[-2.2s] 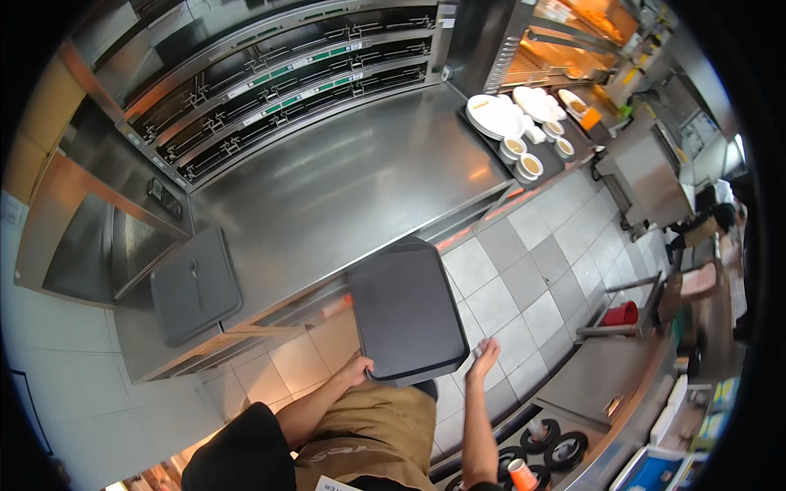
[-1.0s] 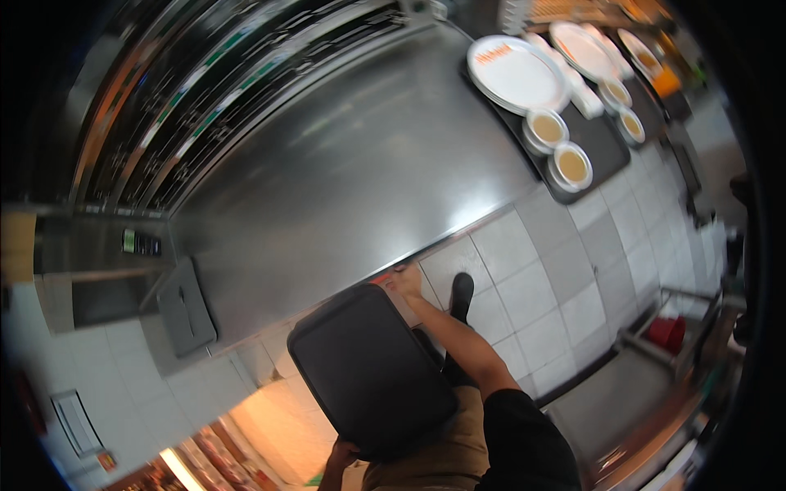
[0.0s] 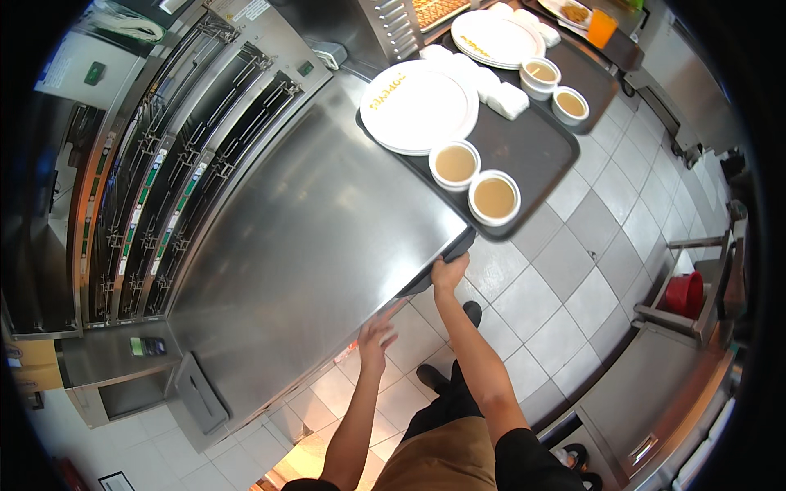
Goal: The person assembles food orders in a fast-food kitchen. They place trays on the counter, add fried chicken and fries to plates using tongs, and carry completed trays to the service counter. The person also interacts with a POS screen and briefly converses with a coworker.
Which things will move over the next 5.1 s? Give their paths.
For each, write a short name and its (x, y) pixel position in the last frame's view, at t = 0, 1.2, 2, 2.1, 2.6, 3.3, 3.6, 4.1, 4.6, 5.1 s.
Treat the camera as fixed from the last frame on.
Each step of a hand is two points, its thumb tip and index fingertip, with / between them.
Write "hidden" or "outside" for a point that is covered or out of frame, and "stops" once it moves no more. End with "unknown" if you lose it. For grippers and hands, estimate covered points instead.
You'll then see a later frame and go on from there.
dark serving tray: (440, 261) (414, 317) hidden hidden hidden hidden hidden hidden hidden hidden
white paper order receipt: outside outside outside outside outside (238, 275) (107, 353) (87, 343) (373, 466) (685, 117)
left hand: (381, 327)/(379, 319) (344, 344)/(348, 337) (357, 339)/(365, 336) (361, 343)/(369, 340) (263, 418)/(251, 419) (232, 387)/(224, 382) (212, 402)/(209, 400) (201, 400)/(199, 397) (336, 459)/(327, 340) (677, 109)/(669, 84)
right hand: (439, 252)/(460, 245) (432, 271)/(442, 262) (452, 298)/(457, 289) (444, 322)/(447, 312) outside (255, 225)/(267, 167) (106, 325)/(101, 287) (83, 320)/(71, 280) (355, 484)/(359, 460) (701, 144)/(706, 145)

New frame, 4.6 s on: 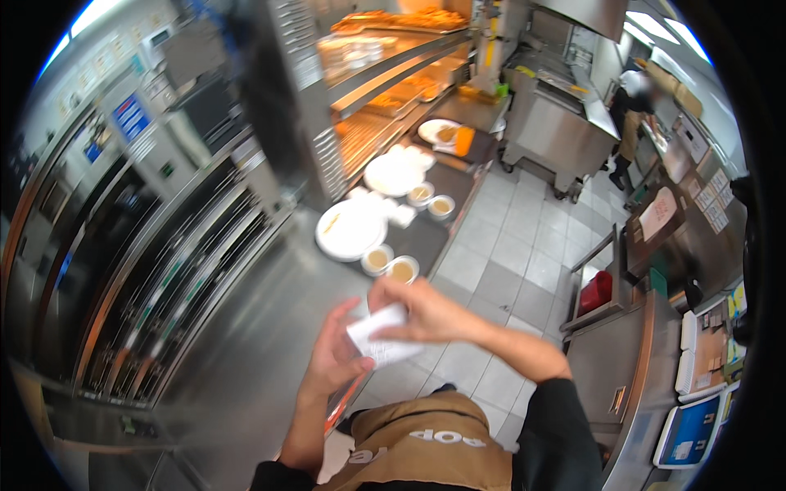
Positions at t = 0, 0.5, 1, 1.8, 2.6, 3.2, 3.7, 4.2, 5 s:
dark serving tray: hidden hidden hidden hidden (400, 360) (526, 178) (493, 120) (472, 121) (472, 121)
white paper order receipt: (384, 336) (500, 183) (431, 60) hidden hidden (417, 59) stops
left hand: (368, 350)/(354, 302) (494, 183)/(489, 171) (429, 58)/(422, 50) (435, 320)/(433, 321) (436, 393)/(433, 393) (514, 201)/(509, 197) (510, 148)/(509, 148) (509, 103)/(504, 109) (449, 75)/(444, 74)
right hand: (381, 336)/(381, 304) (515, 192)/(519, 190) (443, 68)/(433, 60) (463, 130)/(465, 131) (552, 226)/(552, 228) (574, 243)/(572, 245) (542, 170)/(540, 172) (499, 142)/(500, 148) (533, 125)/(531, 127)

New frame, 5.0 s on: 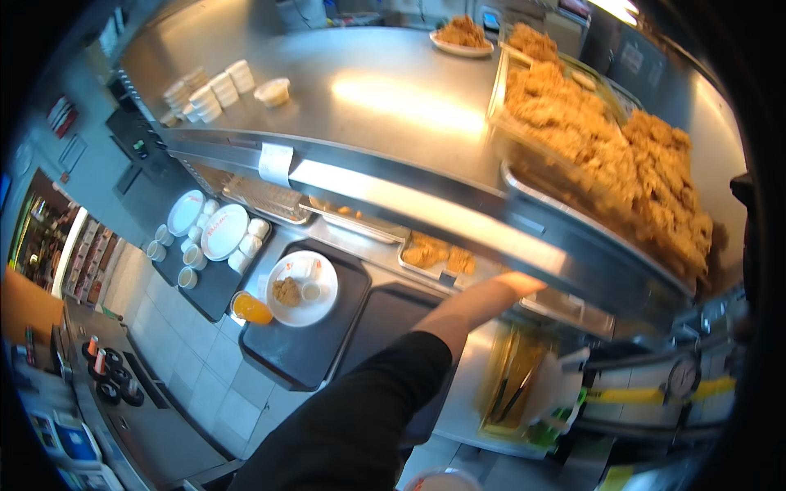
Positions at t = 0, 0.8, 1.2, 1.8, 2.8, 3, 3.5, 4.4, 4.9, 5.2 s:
white Popeyes plate: (443, 482) (401, 339) stops
metal tongs with black handles: (510, 390) (512, 385) (483, 418) (224, 183) (281, 157) (278, 156) (292, 250) (471, 423) (524, 377) (520, 381)
fried chicken piece: hidden hidden hidden hidden (291, 157) (283, 154) (314, 254) (388, 342) stops
small white gravy cup: (204, 98) (204, 98) (204, 98) (204, 98) (204, 98) (204, 98) (204, 98) (204, 98) (204, 98) (226, 94)
left hand: (549, 305)/(554, 293) (398, 357)/(428, 343) (379, 448)/(379, 402) (219, 196)/(217, 180) (269, 167)/(265, 161) (265, 166)/(262, 165) (256, 260)/(276, 245) (404, 466)/(420, 438) (183, 125)/(184, 119) (225, 97)/(221, 91)
right hand: outside (510, 400)/(518, 403) (464, 440)/(467, 442) (278, 433)/(283, 434) (231, 409)/(236, 415) (234, 411)/(238, 416) (268, 419)/(271, 423) (431, 450)/(472, 440) (507, 406)/(525, 400) (446, 388)/(451, 387)

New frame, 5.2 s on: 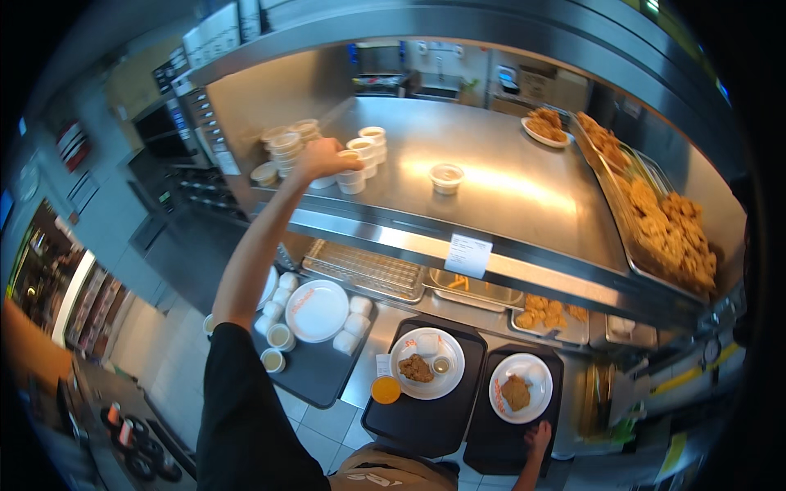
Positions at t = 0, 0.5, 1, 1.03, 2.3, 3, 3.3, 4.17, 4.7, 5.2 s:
dark serving tray: (516, 409) (516, 409) (516, 409) (516, 409) (509, 413) (500, 465) (359, 488) (118, 363) (86, 324) (76, 310)
white paper order receipt: (468, 255) (468, 255) (506, 344) (514, 366) (519, 442) outside outside (137, 366) (98, 324) (85, 307)
white Popeyes plate: (521, 388) (521, 388) (521, 388) (521, 388) (521, 388) (511, 433) (357, 452) (104, 350) (77, 317) (69, 306)
white wrapped rice portion: (532, 374) (532, 374) (532, 374) (532, 374) (532, 374) (540, 410) (415, 420) (107, 340) (77, 310) (69, 301)
fried chicken piece: (516, 392) (516, 392) (516, 392) (516, 392) (516, 392) (500, 429) (330, 449) (98, 352) (73, 319) (66, 308)
small white gravy cup: (349, 161) (348, 151) (454, 266) (465, 284) (525, 424) (535, 471) (439, 487) (134, 355) (96, 319) (83, 304)
left hand: (357, 166)/(338, 155) (357, 156)/(338, 145) (461, 289)/(463, 254) (471, 307)/(477, 273) (465, 461)/(464, 456) outside/(435, 490) outside (128, 403)/(127, 399) (90, 350)/(90, 349) (79, 329)/(81, 329)
right hand: (542, 421)/(542, 420) (498, 342)/(522, 333) (508, 355)/(510, 356) (515, 376)/(518, 378) (541, 447)/(544, 442) outside outside (141, 356)/(140, 351) (105, 313)/(107, 315) (88, 303)/(88, 304)

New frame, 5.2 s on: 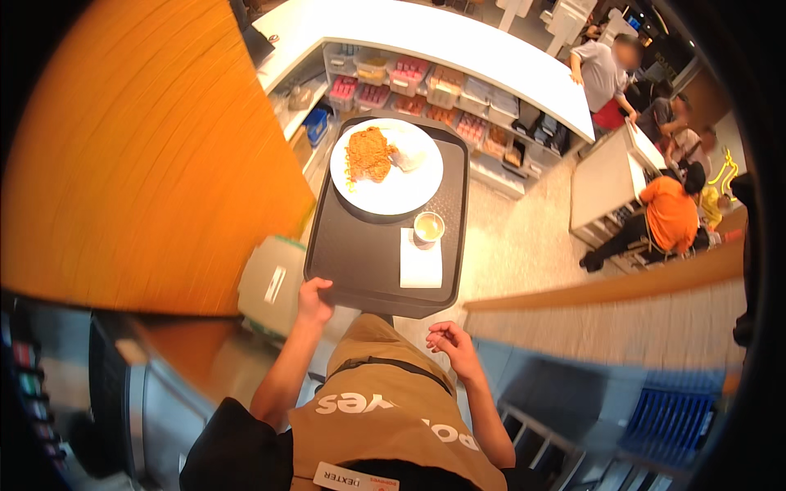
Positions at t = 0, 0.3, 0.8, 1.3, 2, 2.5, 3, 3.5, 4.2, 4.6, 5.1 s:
dark serving tray: (388, 216) (406, 105) (418, 53) (409, 29) (376, 11) (376, 11) (376, 11) (376, 11) hidden hidden hidden
white paper order receipt: (420, 259) (429, 140) (432, 79) (423, 46) hidden hidden hidden hidden hidden hidden hidden
white Popeyes plate: (386, 166) (403, 78) (414, 43) (409, 21) (398, 9) (398, 9) hidden hidden hidden hidden hidden
white wrapped rice portion: (410, 155) (417, 75) (423, 46) (419, 24) hidden hidden hidden hidden hidden hidden hidden
fried chicken piece: (368, 156) (391, 70) (408, 38) (403, 18) (397, 8) (397, 8) hidden hidden hidden hidden hidden
small white gravy cup: (429, 228) (434, 120) (434, 70) (427, 40) hidden hidden hidden hidden hidden hidden hidden
left hand: (324, 281)/(332, 266) (360, 151)/(361, 141) (386, 86)/(387, 84) (381, 98)/(379, 103) (239, 75)/(232, 77) (234, 72)/(229, 72) (333, 141)/(331, 144) (370, 159)/(367, 162) (430, 320)/(428, 318) outside outside
right hand: (435, 338)/(432, 330) (422, 194)/(419, 187) (425, 86)/(419, 88) (418, 55)/(414, 56) (390, 32)/(388, 34) (308, 41)/(308, 42) (270, 41)/(268, 34) (273, 47)/(273, 39) (373, 300)/(373, 297) outside (287, 488)/(285, 480)

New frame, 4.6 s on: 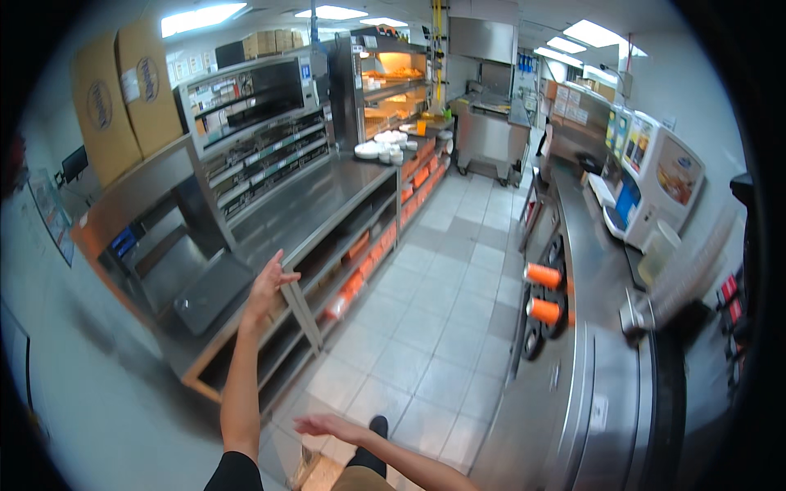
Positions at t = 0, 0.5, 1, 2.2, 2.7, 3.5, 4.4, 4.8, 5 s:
small plate of spaghetti: hidden hidden hidden (359, 82) (358, 83) (388, 85) (431, 136) stops
left hand: (276, 273)/(281, 256) (415, 322)/(416, 325) (417, 235)/(415, 241) (369, 83)/(366, 84) (361, 82)/(360, 84) (389, 86)/(390, 87) (434, 136)/(433, 140) stops
right hand: (316, 417)/(300, 419) (494, 374)/(495, 381) (472, 214)/(472, 216) (484, 147)/(484, 150) (461, 143)/(461, 145) (462, 140)/(461, 142) (427, 129)/(428, 135) stops

